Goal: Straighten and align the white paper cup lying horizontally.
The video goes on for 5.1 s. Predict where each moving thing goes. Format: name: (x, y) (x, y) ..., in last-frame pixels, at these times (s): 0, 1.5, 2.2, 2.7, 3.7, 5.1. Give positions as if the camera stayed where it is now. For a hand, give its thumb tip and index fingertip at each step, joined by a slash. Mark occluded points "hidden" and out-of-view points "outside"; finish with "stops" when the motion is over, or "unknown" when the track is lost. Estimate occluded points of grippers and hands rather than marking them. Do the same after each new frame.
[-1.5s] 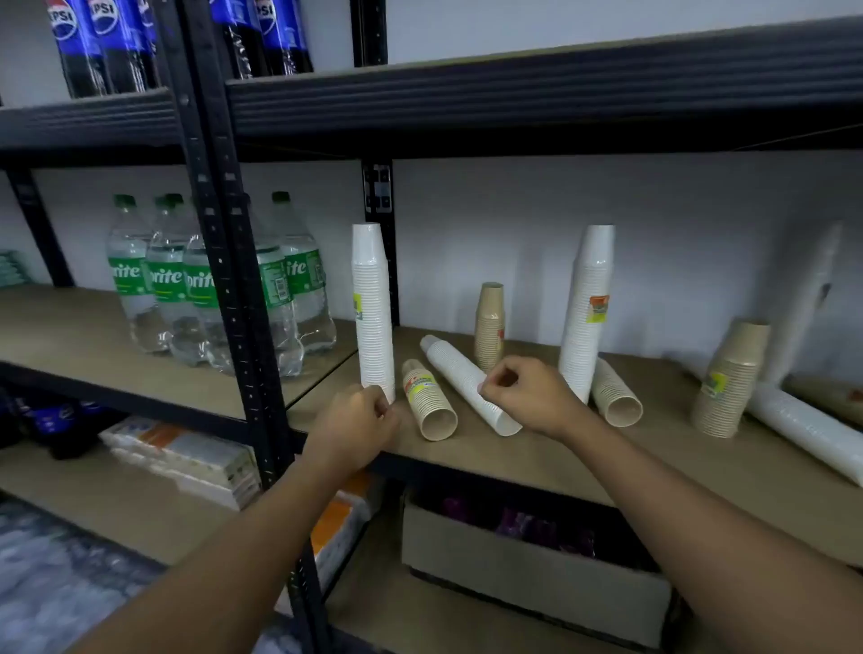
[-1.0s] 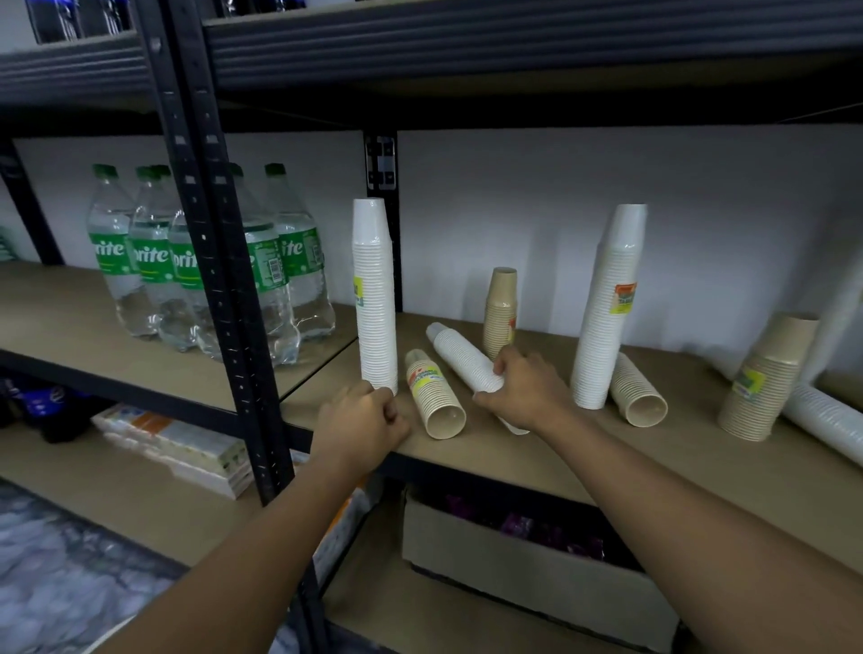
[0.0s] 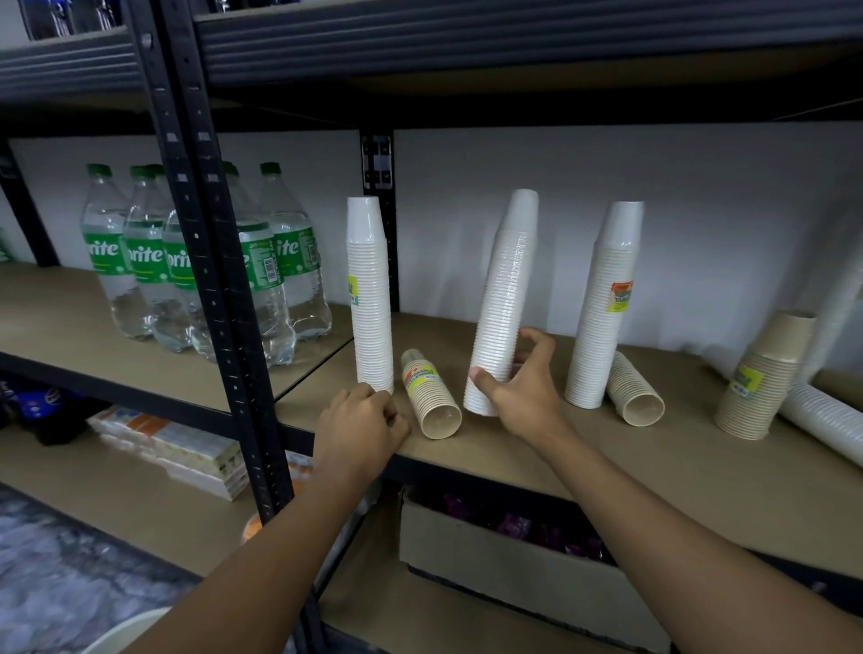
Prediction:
white paper cup stack: (503, 302) (473, 293) (465, 288) (465, 297) stops
brown paper cup stack: (430, 394) (430, 394) (430, 394) (436, 399) (819, 396) (735, 410)
left hand: (399, 416)/(389, 420) (397, 417)/(383, 421) (397, 414)/(382, 418) (399, 426)/(389, 429) (626, 444)/(616, 443) (598, 426)/(587, 431)
right hand: (473, 369)/(518, 331) (451, 383)/(486, 352) (447, 360)/(476, 358) (433, 414)/(469, 394) (772, 446)/(833, 399) (729, 409)/(786, 391)

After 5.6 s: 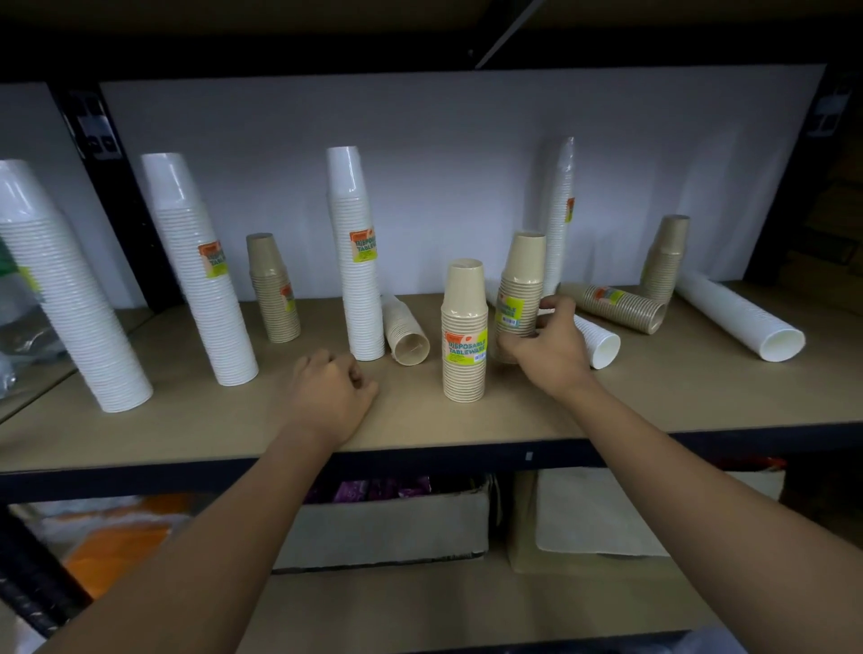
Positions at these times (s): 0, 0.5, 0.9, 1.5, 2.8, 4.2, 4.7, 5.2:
brown paper cup stack: (519, 297) (513, 331) (515, 331) (510, 332) (506, 341) stops
white paper cup stack: (592, 340) (592, 340) (592, 340) (592, 340) (547, 318) (302, 251) (257, 280) (240, 291)
left hand: (367, 375)/(355, 382) (363, 380)/(352, 390) (362, 383)/(353, 391) (364, 383)/(354, 391) (406, 381)/(397, 387) (115, 437)/(109, 443) (118, 437)/(116, 442) (135, 423)/(125, 427)
right hand: (501, 336)/(536, 307) (504, 378)/(523, 335) (501, 386)/(523, 338) (498, 389)/(520, 339) (569, 342)/(583, 315) (262, 311)/(322, 274) (193, 388)/(237, 335) (190, 390)/(238, 338)

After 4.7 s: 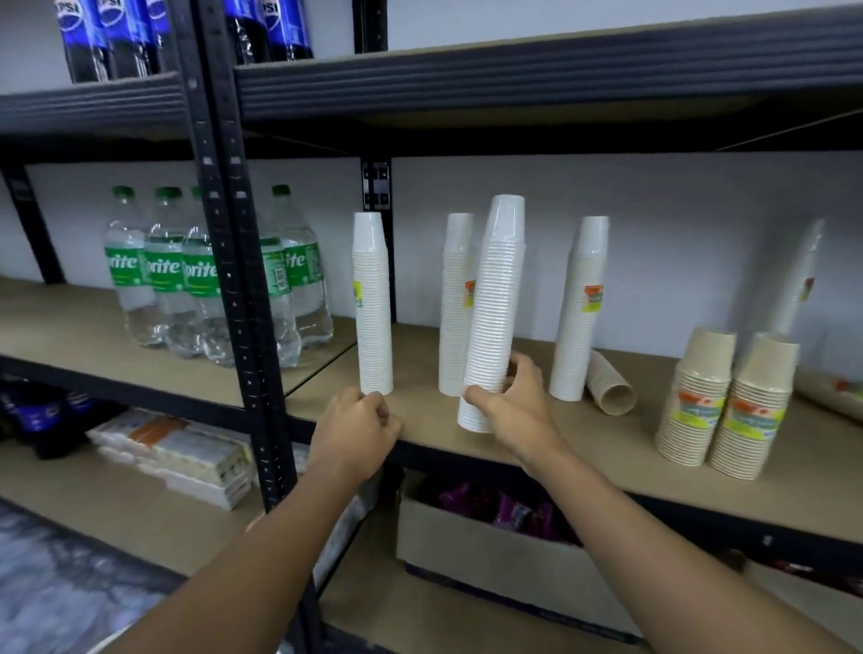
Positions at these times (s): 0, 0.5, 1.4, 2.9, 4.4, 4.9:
white paper cup stack: (456, 303) (456, 303) (456, 303) (456, 303) (490, 314) (483, 314)
white paper cup stack: (492, 313) (468, 319) (459, 316) (423, 309) stops
left hand: (392, 415)/(386, 418) (394, 408)/(385, 408) (392, 405)/(384, 408) (365, 402)/(358, 405) stops
right hand: (464, 390)/(493, 355) (443, 391)/(480, 358) (441, 400)/(468, 367) (406, 387)/(437, 364) (470, 393)/(500, 365) (467, 390)/(492, 365)

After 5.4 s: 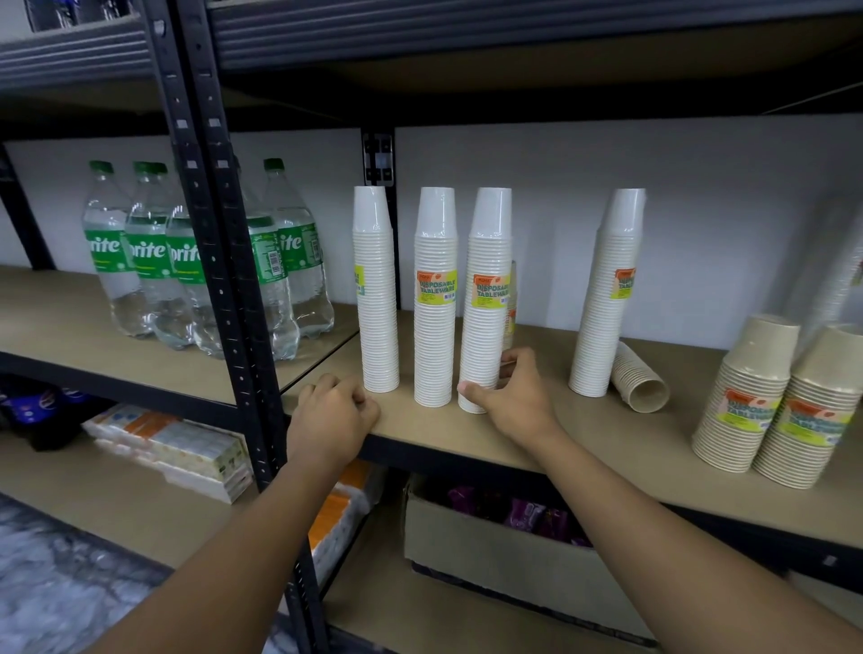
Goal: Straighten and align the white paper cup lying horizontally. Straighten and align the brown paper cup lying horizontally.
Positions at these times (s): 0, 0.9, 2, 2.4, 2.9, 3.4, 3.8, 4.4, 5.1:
brown paper cup stack: (511, 307) (511, 307) (511, 307) (508, 301) (547, 345) (827, 335) outside outside outside
left hand: (369, 398)/(363, 403) (369, 400)/(363, 403) (421, 393)/(412, 404) (424, 401)/(414, 410) (452, 416)/(442, 429) (626, 428)/(607, 438) (678, 429)/(666, 441) (660, 442)/(650, 444) (660, 441)/(652, 446)
right hand: (460, 383)/(497, 359) (458, 386)/(489, 361) (493, 340)/(528, 326) (482, 331)/(518, 312) (534, 375)/(550, 352) (790, 393)/(837, 342) outside (844, 445)/outside (834, 466)/outside

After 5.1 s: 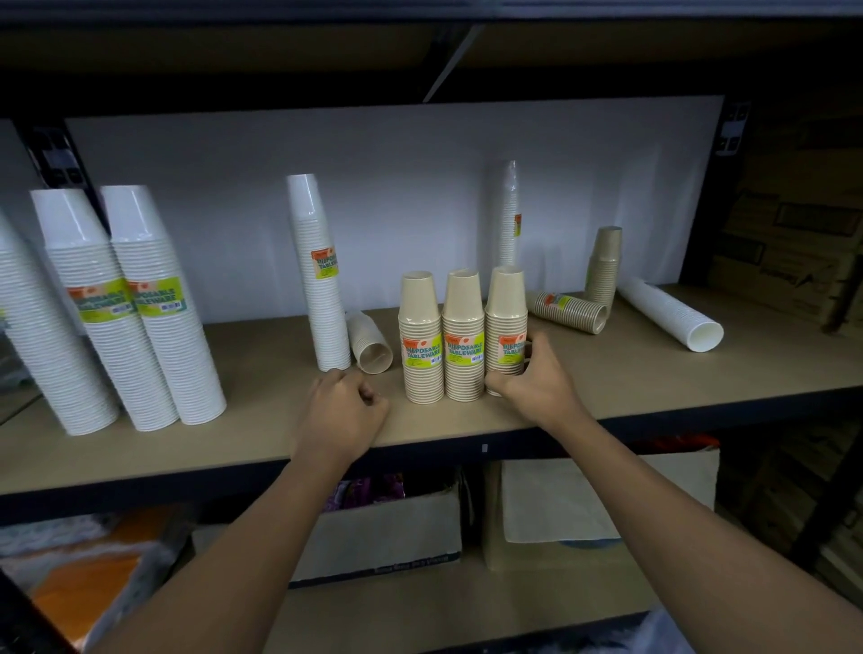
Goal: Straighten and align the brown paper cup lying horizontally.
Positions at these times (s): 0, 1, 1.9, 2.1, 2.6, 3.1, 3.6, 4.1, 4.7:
white paper cup stack: (318, 272) (318, 272) (317, 273) (321, 272) (281, 289) (217, 303) (226, 300) stops
left hand: (374, 395)/(368, 401) (324, 401)/(322, 407) (235, 423)/(231, 429) (239, 426)/(234, 430) (192, 434)/(187, 442) (120, 449)/(109, 460) stops
right hand: (482, 377)/(510, 342) (487, 327)/(537, 289) (296, 320)/(344, 288) (305, 319)/(350, 286) (261, 340)/(291, 314) (198, 364)/(233, 327) (217, 386)/(252, 344) (215, 390)/(251, 349) (216, 388)/(257, 350)

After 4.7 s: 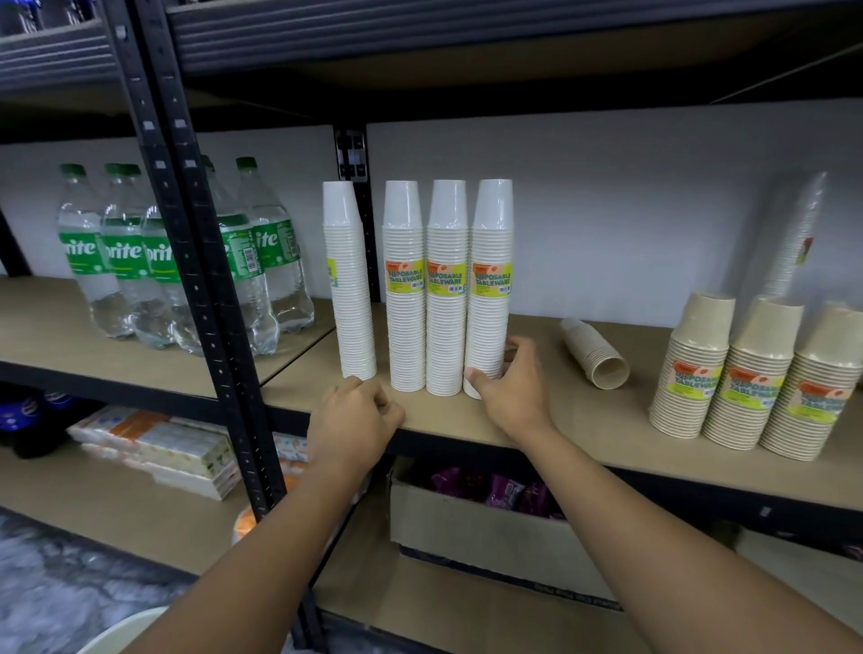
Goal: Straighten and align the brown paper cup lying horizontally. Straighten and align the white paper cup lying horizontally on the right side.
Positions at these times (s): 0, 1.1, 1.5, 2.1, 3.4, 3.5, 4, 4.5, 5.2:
white paper cup stack: (349, 281) (349, 281) (345, 271) (325, 277) (386, 299) stops
left hand: (391, 402)/(382, 412) (306, 402)/(300, 404) (309, 399)/(305, 411) (310, 402)/(306, 414) (345, 394)/(341, 398) (345, 394)/(341, 396) (345, 392)/(342, 397) (346, 391)/(342, 397) (485, 398)/(479, 402)
right hand: (467, 369)/(502, 341) (322, 355)/(348, 324) (325, 336)/(355, 303) (329, 352)/(349, 315) (380, 384)/(410, 346) (378, 386)/(409, 343) (382, 384)/(417, 342) (382, 383)/(419, 341) (543, 391)/(561, 386)

